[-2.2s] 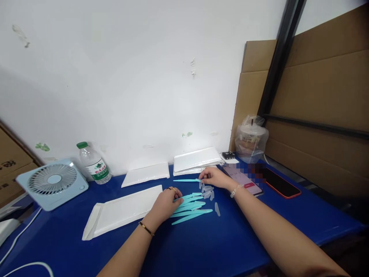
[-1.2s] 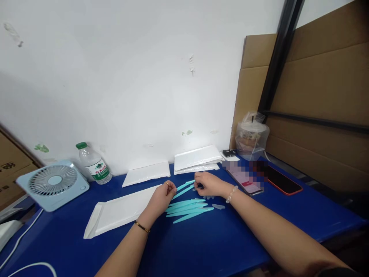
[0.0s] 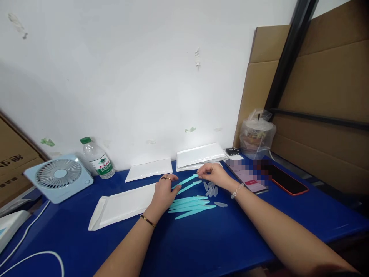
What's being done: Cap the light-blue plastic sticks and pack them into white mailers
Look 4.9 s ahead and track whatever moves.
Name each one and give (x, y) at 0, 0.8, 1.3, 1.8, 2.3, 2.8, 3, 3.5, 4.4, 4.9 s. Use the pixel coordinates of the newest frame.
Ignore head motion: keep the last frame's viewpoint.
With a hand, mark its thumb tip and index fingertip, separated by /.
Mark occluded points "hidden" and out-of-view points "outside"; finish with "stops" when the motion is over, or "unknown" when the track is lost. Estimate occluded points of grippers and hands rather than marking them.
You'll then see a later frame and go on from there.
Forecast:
light-blue plastic stick: (187, 199) (191, 193) (189, 188) (191, 184) (189, 186) hidden hidden hidden hidden hidden
light-blue plastic stick: hidden hidden hidden (193, 199) (193, 199) (193, 192) (189, 183) (190, 181) (189, 185) hidden
light-blue plastic stick: hidden hidden hidden hidden hidden hidden hidden hidden (188, 203) (193, 197)
clear plastic cap: hidden (204, 187) (199, 183) (200, 180) hidden hidden hidden hidden hidden hidden
clear plastic cap: hidden hidden hidden hidden (208, 184) (203, 175) (200, 171) (199, 175) hidden hidden
left hand: (180, 185)/(179, 180) (186, 195)/(184, 197) (184, 191)/(182, 193) (184, 189)/(186, 180) (183, 192)/(188, 188) (186, 195)/(185, 196) (184, 187)/(183, 190) (183, 187)/(181, 189) (182, 192)/(185, 183) (191, 199)/(187, 202)
right hand: (198, 177)/(199, 176) (206, 187)/(207, 186) (200, 186)/(200, 185) (203, 177)/(202, 179) (210, 185)/(210, 184) (203, 174)/(202, 174) (203, 170)/(202, 169) (199, 170)/(202, 174) (211, 192)/(211, 191) (208, 188)/(209, 187)

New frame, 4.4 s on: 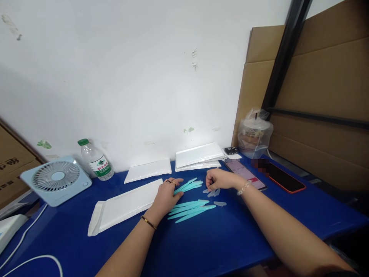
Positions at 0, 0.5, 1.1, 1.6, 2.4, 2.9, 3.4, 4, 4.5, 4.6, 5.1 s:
light-blue plastic stick: (188, 203) (193, 197) (191, 188) (186, 189) (186, 189) (186, 189) hidden hidden hidden hidden hidden
light-blue plastic stick: hidden hidden (188, 207) (193, 204) (190, 189) (190, 191) (191, 189) hidden hidden hidden hidden
light-blue plastic stick: hidden hidden hidden hidden (191, 206) (191, 206) (191, 206) (195, 203) (193, 193) stops
clear plastic cap: (206, 191) (205, 185) (199, 185) hidden hidden hidden hidden hidden hidden hidden hidden
clear plastic cap: hidden hidden hidden (213, 187) (202, 181) (197, 188) hidden hidden hidden hidden hidden
clear plastic cap: hidden hidden hidden hidden (212, 195) (212, 195) (211, 195) (205, 187) (203, 189) (202, 189) (198, 188)
left hand: (182, 192)/(184, 183) (190, 199)/(187, 202) (186, 192)/(185, 194) (189, 206)/(186, 206) (185, 191)/(183, 197) (186, 190)/(186, 192) (184, 191)/(186, 187) (189, 204)/(186, 205) (186, 197)/(184, 199) (186, 197)/(184, 199) (186, 194)/(185, 195)
right hand: (210, 191)/(210, 191) (208, 187)/(208, 187) (201, 190)/(201, 189) (219, 190)/(218, 188) (204, 183)/(204, 180) (199, 192)/(198, 189) (210, 194)/(208, 189) (210, 190)/(211, 189) (208, 193)/(207, 191) (208, 192)/(207, 191) (200, 191)/(200, 190)

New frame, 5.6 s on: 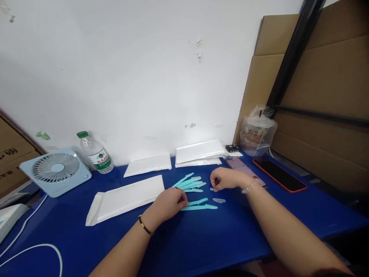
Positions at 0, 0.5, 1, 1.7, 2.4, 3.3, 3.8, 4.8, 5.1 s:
light-blue plastic stick: (193, 203) (189, 185) (189, 184) (188, 182) (188, 184) hidden hidden hidden hidden
light-blue plastic stick: (197, 208) (197, 208) (197, 208) (197, 208) (197, 208) (193, 188) (187, 182) (186, 178) (188, 177)
clear plastic cap: (213, 189) (204, 176) (204, 179) (199, 177) (196, 180) hidden hidden hidden hidden
clear plastic cap: (219, 200) (219, 200) (219, 200) (219, 200) (219, 200) (208, 182) (205, 170) (203, 164) (200, 170)
left hand: (187, 204)/(185, 206) (183, 188)/(182, 193) (182, 186)/(180, 191) (181, 186)/(180, 190) (181, 184)/(181, 188) (189, 194)/(187, 196) (186, 187)/(183, 190) (183, 184)/(181, 186) (184, 184)/(181, 186)
right hand: (217, 193)/(217, 190) (206, 176)/(202, 174) (203, 175)/(204, 178) (200, 172)/(201, 174) (197, 177)/(199, 178) (215, 190)/(209, 188) (205, 165)/(208, 167) (207, 165)/(207, 163) (202, 170)/(202, 168)

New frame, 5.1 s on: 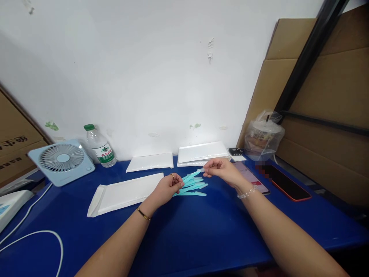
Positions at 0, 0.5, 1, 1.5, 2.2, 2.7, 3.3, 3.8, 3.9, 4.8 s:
white padded mailer: (127, 194) (127, 194) (127, 194) (127, 194) (127, 194) (127, 194) (164, 172) (176, 189) (178, 190) (184, 175)
bunch of light-blue sticks: hidden (189, 185) (191, 188) (193, 193) (197, 190) (212, 174) (205, 175) (210, 176) (211, 176) (240, 144)
left hand: (185, 183)/(182, 185) (189, 197)/(184, 178) (186, 190)/(186, 188) (189, 197)/(188, 192) (201, 198)/(192, 198) (186, 198)/(185, 184) (152, 156)/(152, 153) (178, 214)/(186, 165) (180, 211)/(192, 170) (179, 188)/(179, 164)
right hand: (205, 170)/(205, 168) (200, 189)/(198, 181) (198, 192)/(193, 188) (197, 198)/(193, 192) (203, 169)/(192, 160) (205, 166)/(207, 175) (193, 175)/(192, 168) (199, 182)/(206, 177) (199, 182)/(205, 178) (238, 126)/(233, 139)

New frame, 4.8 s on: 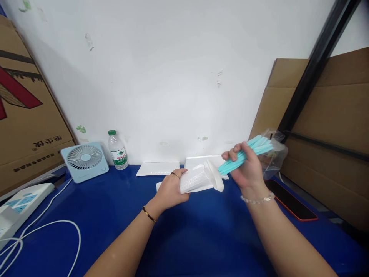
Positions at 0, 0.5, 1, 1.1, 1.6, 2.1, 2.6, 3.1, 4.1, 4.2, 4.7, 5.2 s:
white padded mailer: (193, 180) (184, 184) (177, 188) (178, 188) (183, 183) (206, 157) stops
white padded mailer: (158, 168) (158, 168) (158, 168) (158, 168) (158, 168) (158, 168) (156, 169) (167, 172) (191, 156) (187, 157) (149, 172) (140, 191)
bunch of light-blue sticks: (244, 156) (194, 153) hidden hidden hidden hidden hidden hidden hidden hidden hidden hidden
bunch of light-blue sticks: hidden hidden hidden hidden hidden hidden hidden hidden (213, 182) (211, 179) (199, 196) (197, 209)
left hand: (188, 193)/(188, 171) (190, 186)/(184, 168) (179, 188)/(185, 171) (178, 189)/(187, 174) (183, 178)/(184, 171) (153, 169)/(152, 168) (154, 172)/(155, 171) (154, 165)/(162, 160) (199, 147)/(189, 138) (187, 145)/(179, 138) (160, 173)/(156, 162) (183, 195)/(181, 189)
right hand: (243, 141)/(239, 152) (179, 148)/(181, 147) (189, 178)/(180, 157) (183, 177)/(173, 160) (183, 167)/(187, 166) (221, 155)/(224, 161) (172, 177)/(169, 167) (185, 174)/(179, 175) (209, 171)/(210, 177) (212, 171)/(212, 176) (206, 177)/(207, 185) (202, 186)/(205, 192)

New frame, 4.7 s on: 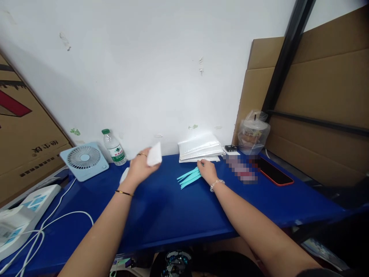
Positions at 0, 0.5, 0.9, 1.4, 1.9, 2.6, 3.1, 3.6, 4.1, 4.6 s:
white padded mailer: (144, 162) (138, 180) stops
bunch of light-blue sticks: (191, 177) (189, 187) (192, 185) stops
clear plastic cap: hidden hidden (200, 175) (198, 168) stops
light-blue plastic stick: hidden hidden hidden hidden hidden hidden hidden (186, 188) (190, 172) (184, 172)
left hand: (154, 161)/(149, 153) (177, 178)/(175, 174) (185, 180)/(181, 178) (183, 174)/(181, 175) (183, 175)/(182, 173) (183, 176)/(181, 174) (187, 181)/(185, 183) (187, 178)/(183, 177) (184, 176)/(183, 175) (192, 183)/(189, 185)
right hand: (198, 161)/(199, 168) (195, 169)/(198, 174) (199, 177)/(199, 177) (196, 170)/(197, 170) (202, 170)/(202, 169) (204, 170)/(205, 171) (201, 178)/(203, 179) (200, 177)/(202, 176) (203, 170)/(205, 171) (206, 177)/(208, 176)

